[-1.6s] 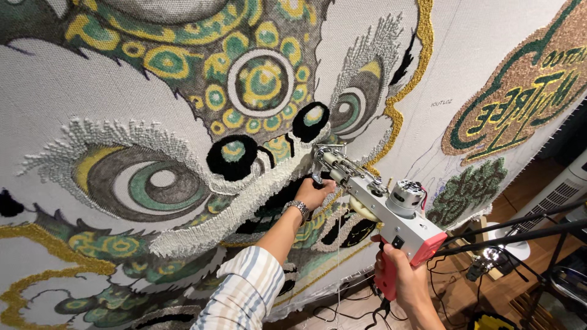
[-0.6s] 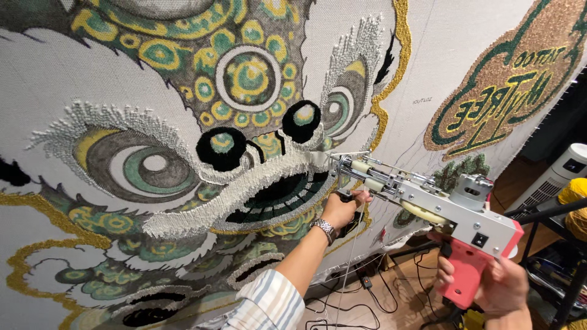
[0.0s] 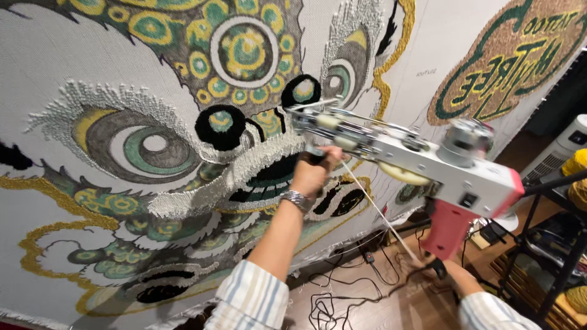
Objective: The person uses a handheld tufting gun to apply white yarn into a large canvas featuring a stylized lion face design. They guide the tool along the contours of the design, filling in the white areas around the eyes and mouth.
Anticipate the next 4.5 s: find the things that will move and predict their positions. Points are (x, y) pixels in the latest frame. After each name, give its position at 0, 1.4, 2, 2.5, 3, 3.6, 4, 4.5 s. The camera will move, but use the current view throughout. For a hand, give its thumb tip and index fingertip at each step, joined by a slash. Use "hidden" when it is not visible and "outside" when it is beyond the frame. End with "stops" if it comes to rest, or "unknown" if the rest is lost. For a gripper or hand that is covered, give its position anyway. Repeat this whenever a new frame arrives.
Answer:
pink and silver tufting gun: (431, 171) (393, 206) (427, 202) (440, 199) (418, 191) (403, 189) (401, 187) (393, 183)
white yarn strand: (378, 211) (364, 227) (328, 205) stops
left hand: (338, 154)/(339, 154) (325, 194)/(322, 195) (356, 192)/(349, 194) (364, 199)/(359, 201) (359, 187)/(350, 187) (346, 184)/(335, 184) (345, 182)/(333, 185) (338, 178)/(332, 182)
right hand: (397, 269)/(405, 279) (457, 205)/(448, 190) (440, 232)/(438, 227) (454, 231)/(450, 229) (432, 220)/(429, 225) (407, 213)/(406, 219) (405, 212)/(401, 217) (394, 206)/(395, 211)

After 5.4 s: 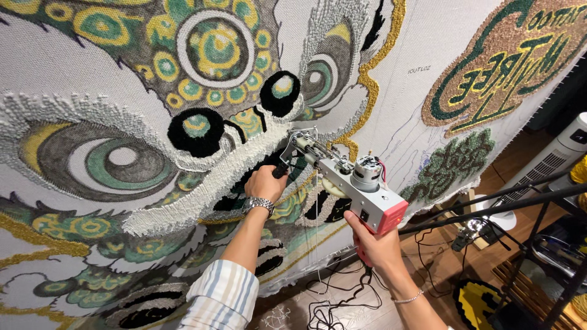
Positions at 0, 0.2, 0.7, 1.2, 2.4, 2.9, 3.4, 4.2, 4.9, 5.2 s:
pink and silver tufting gun: (354, 188) (353, 187) (355, 185) (357, 182) (422, 185) (410, 191) (399, 193) (388, 186) (358, 186) (357, 184)
left hand: (287, 174)/(279, 174) (285, 175)/(278, 175) (284, 172)/(278, 171) (286, 166)/(280, 165) (353, 177)/(352, 179) (341, 188)/(344, 191) (333, 194)/(335, 200) (327, 193)/(328, 195) (310, 170)/(306, 179) (307, 166)/(302, 179)
right hand: (348, 216)/(352, 220) (346, 215)/(350, 224) (347, 212)/(353, 222) (348, 208)/(354, 217) (436, 222)/(420, 216) (424, 226)/(416, 225) (410, 226)/(402, 228) (395, 216)/(391, 221) (353, 213)/(358, 224) (350, 213)/(355, 221)

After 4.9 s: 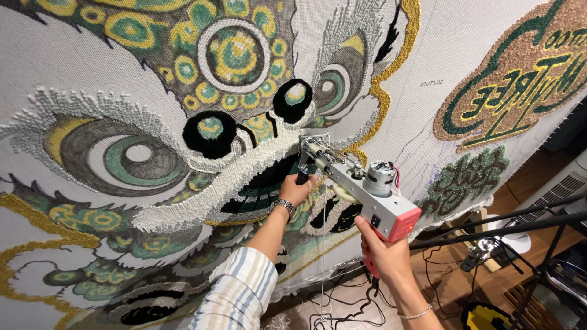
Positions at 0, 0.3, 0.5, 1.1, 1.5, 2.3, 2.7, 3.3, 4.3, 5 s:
pink and silver tufting gun: (365, 194) (363, 192) (365, 191) (365, 192) (368, 193) (430, 197) (429, 200) (405, 204) (380, 192) (374, 193)
left hand: (317, 177)/(313, 186) (314, 173)/(309, 184) (314, 169)/(312, 177) (316, 167)/(312, 175) (319, 167)/(310, 179) (363, 187)/(359, 189) (357, 192)/(356, 192) (339, 203)/(339, 210) (328, 186)/(327, 189) (324, 186)/(324, 188)
right hand: (359, 221)/(364, 232) (357, 220)/(361, 229) (356, 219)/(360, 227) (357, 218)/(360, 225) (361, 219)/(365, 226) (445, 236)/(428, 233) (443, 239)/(427, 236) (414, 238)/(404, 240) (379, 222)/(382, 223) (368, 219)/(373, 224)

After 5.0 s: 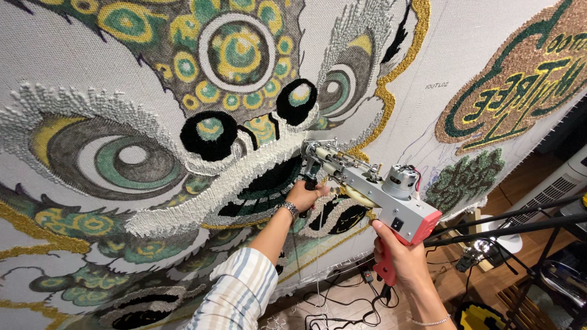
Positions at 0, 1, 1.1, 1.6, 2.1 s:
left hand: (327, 189)/(327, 189) (325, 172)/(321, 179) (324, 171)/(320, 178) (325, 167)/(324, 172) (324, 167)/(324, 172)

